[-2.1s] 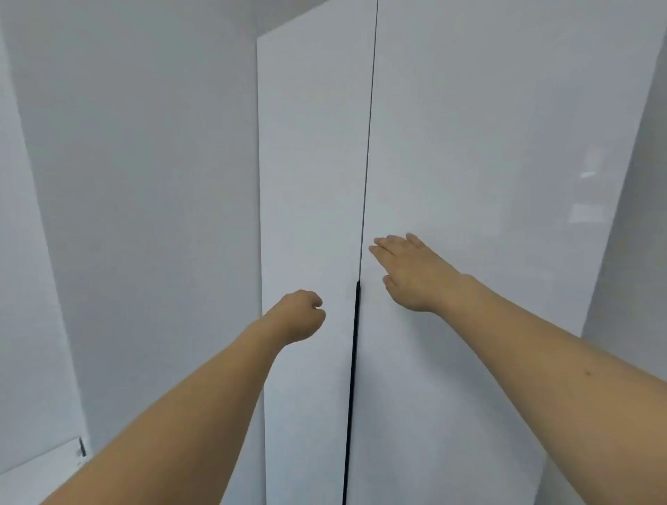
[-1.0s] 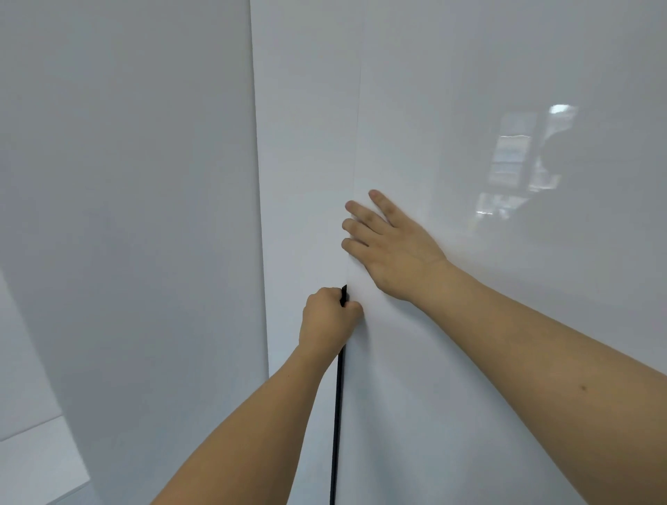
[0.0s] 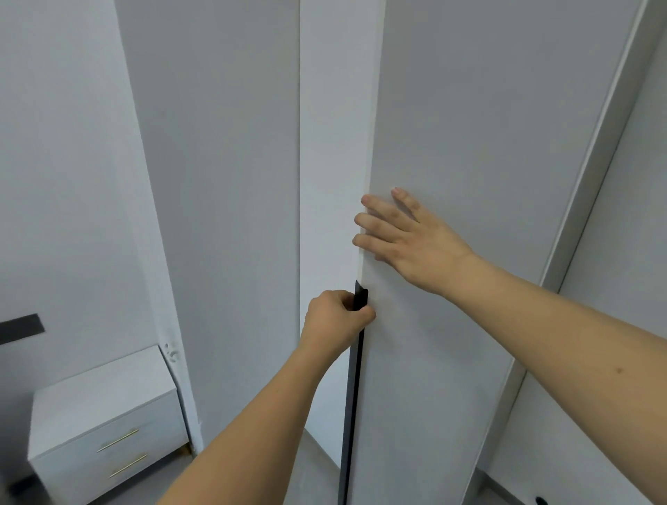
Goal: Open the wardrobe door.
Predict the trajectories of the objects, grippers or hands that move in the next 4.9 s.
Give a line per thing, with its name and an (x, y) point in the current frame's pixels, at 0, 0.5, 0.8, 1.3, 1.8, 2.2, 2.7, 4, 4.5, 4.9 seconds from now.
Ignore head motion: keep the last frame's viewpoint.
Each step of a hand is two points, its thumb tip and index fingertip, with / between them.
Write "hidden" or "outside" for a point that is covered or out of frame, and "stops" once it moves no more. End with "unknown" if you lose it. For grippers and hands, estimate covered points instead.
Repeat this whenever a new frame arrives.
white wardrobe door with black handle: (464, 234) (519, 276) (531, 278) (515, 264) (515, 264) hidden hidden hidden hidden hidden
plain white wardrobe door: (331, 234) (331, 234) (331, 234) (331, 234) (331, 234) (331, 234) (346, 189) (300, 212) (268, 218) (250, 217)
left hand: (367, 309)/(359, 318) (443, 368)/(412, 383) (460, 378)/(432, 396) (335, 320)/(321, 304) (237, 249)/(244, 227) (296, 240)/(307, 217) (370, 247)/(388, 231) (275, 252)/(298, 255) (218, 241)/(248, 249) (191, 247)/(210, 232)
right hand: (380, 242)/(364, 230) (463, 286)/(432, 262) (508, 297)/(451, 271) (379, 238)/(355, 200) (293, 198)/(303, 176) (352, 184)/(368, 175) (387, 163)/(387, 168) (299, 178)/(298, 178) (252, 188)/(256, 169) (222, 199)/(226, 176)

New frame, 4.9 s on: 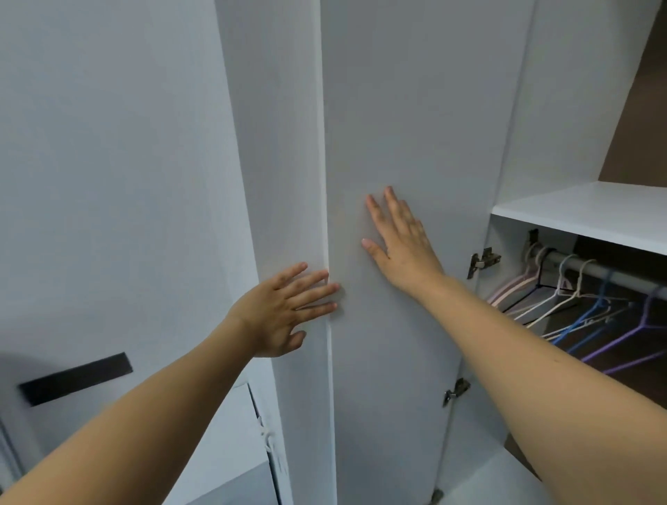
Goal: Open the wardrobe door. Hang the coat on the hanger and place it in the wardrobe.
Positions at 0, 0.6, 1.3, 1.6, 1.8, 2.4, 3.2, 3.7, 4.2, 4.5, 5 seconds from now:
left hand: (311, 328)/(341, 299) (311, 326)/(340, 295) (296, 327)/(304, 278) (197, 335)/(188, 280) (113, 380)/(94, 323) unknown
right hand: (364, 238)/(373, 194) (364, 250)/(379, 203) (357, 281)/(367, 234) (280, 313)/(290, 256) (207, 356)/(216, 293) unknown

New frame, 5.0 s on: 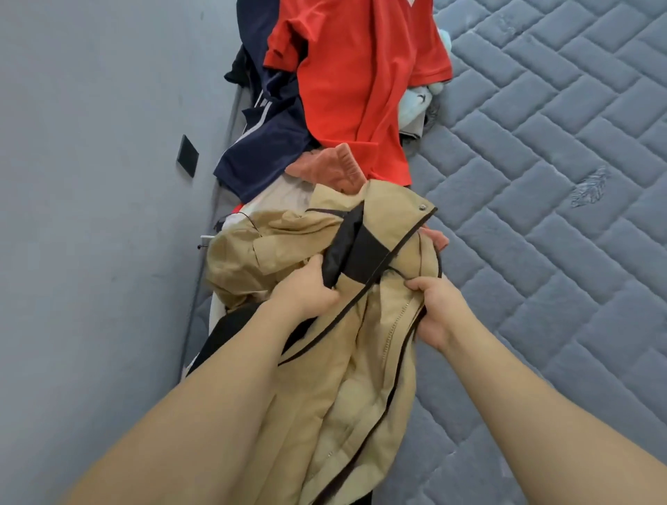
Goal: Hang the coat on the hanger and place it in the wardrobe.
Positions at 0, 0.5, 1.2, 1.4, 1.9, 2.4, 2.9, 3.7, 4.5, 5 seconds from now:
tan and black coat: (328, 333) (619, 392) hidden hidden hidden hidden hidden hidden hidden hidden
left hand: (340, 288)/(326, 257) outside unknown
right hand: (406, 287)/(403, 262) outside unknown

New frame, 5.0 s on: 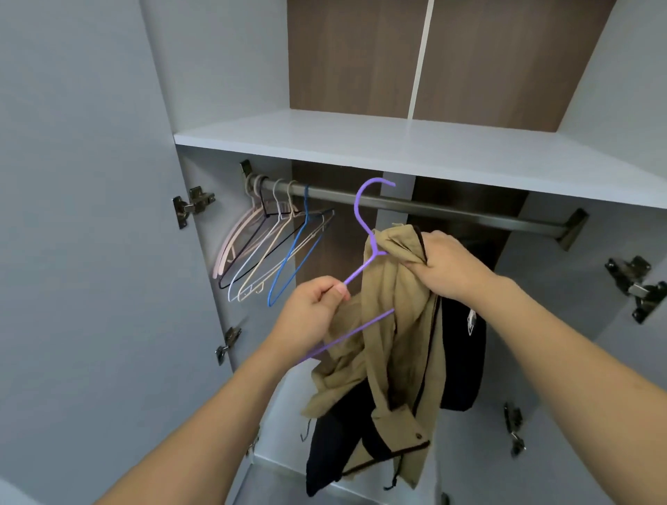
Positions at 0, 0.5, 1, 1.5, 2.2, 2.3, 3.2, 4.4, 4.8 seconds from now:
tan and black coat: (396, 354) (428, 356) (379, 381) (402, 388) (401, 389) (400, 384) (340, 340) (317, 303) (297, 296)
purple hanger: (370, 281) (383, 250) (409, 283) (384, 301) (385, 309) (391, 298) (337, 221) (325, 223) (340, 257)
left hand: (342, 285)/(349, 298) (383, 374)/(378, 378) (306, 262)/(306, 278) (272, 315)/(278, 310) (288, 284)/(304, 289) (307, 275)/(332, 277) (303, 262)/(290, 274) (308, 258)/(301, 245) (324, 339)/(319, 319)
right hand: (394, 256)/(393, 253) (417, 230)/(417, 237) (450, 282)/(444, 275) (440, 294)/(430, 294) (450, 292)/(445, 289) (446, 285)/(446, 284) (365, 252)/(375, 235) (347, 271)/(349, 275) (344, 329)/(345, 326)

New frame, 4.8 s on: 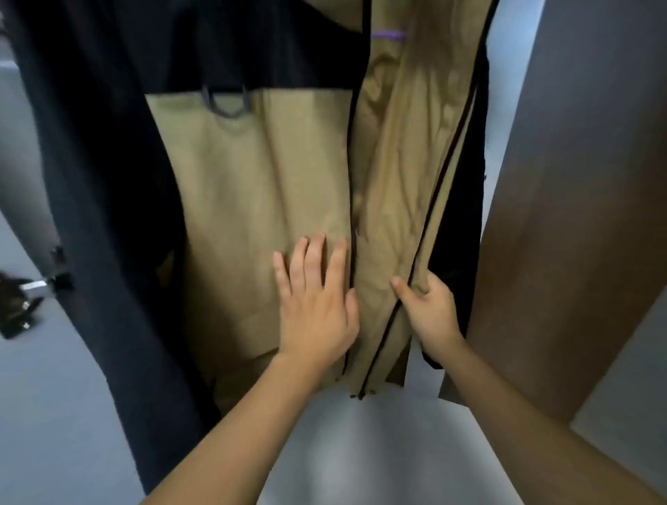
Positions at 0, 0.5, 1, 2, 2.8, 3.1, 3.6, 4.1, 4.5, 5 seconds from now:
tan and black coat: (281, 187) (288, 282) (285, 319) (312, 345) (322, 381) (318, 386) (319, 386) (319, 388) (319, 390) (321, 384)
left hand: (348, 292)/(335, 242) (342, 422)/(337, 429) (347, 452)/(350, 439) (362, 470)/(361, 467) (370, 482)/(364, 473) (360, 482)/(348, 477) (371, 471)/(377, 477) (366, 463)/(371, 464) (361, 457)/(359, 471) (372, 468)/(376, 462)
right hand: (395, 278)/(397, 269) (398, 361)/(406, 352) (372, 407)/(359, 433) (419, 473)/(409, 467) outside/(389, 501) outside/(385, 485) (383, 489)/(384, 482) (378, 484)/(380, 475) (374, 482)/(378, 472) (380, 476)/(377, 461)

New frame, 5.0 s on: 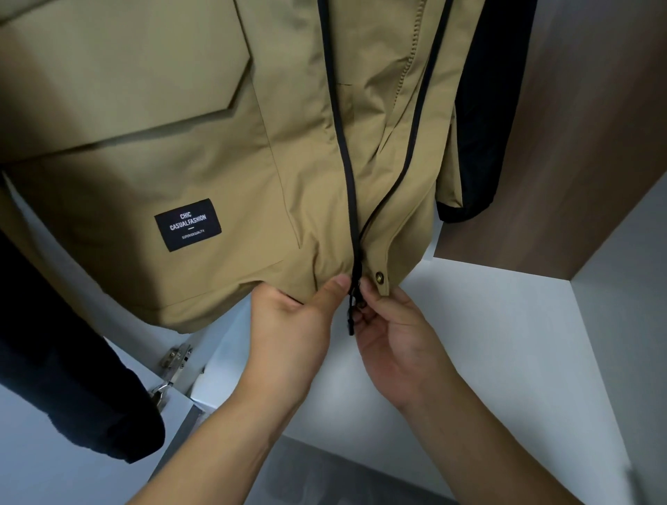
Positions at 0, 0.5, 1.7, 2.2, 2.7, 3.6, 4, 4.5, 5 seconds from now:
tan and black coat: (255, 156) (251, 154) (253, 152) (252, 146) (248, 112) (251, 94) stops
left hand: (345, 273)/(349, 262) (332, 264)/(334, 299) (350, 267)/(326, 302) (357, 297)/(348, 306) (361, 230)/(358, 242) (376, 225)/(374, 231) (379, 223)/(376, 230) (376, 213)/(369, 218) (392, 246)/(380, 257)
right hand: (356, 282)/(352, 269) (353, 278)/(350, 270) (367, 272)/(360, 269) (362, 277)/(353, 268) (351, 275)/(347, 279) (378, 271)/(375, 266) (385, 270)/(378, 263) (387, 265)/(386, 269) (409, 254)/(404, 276)

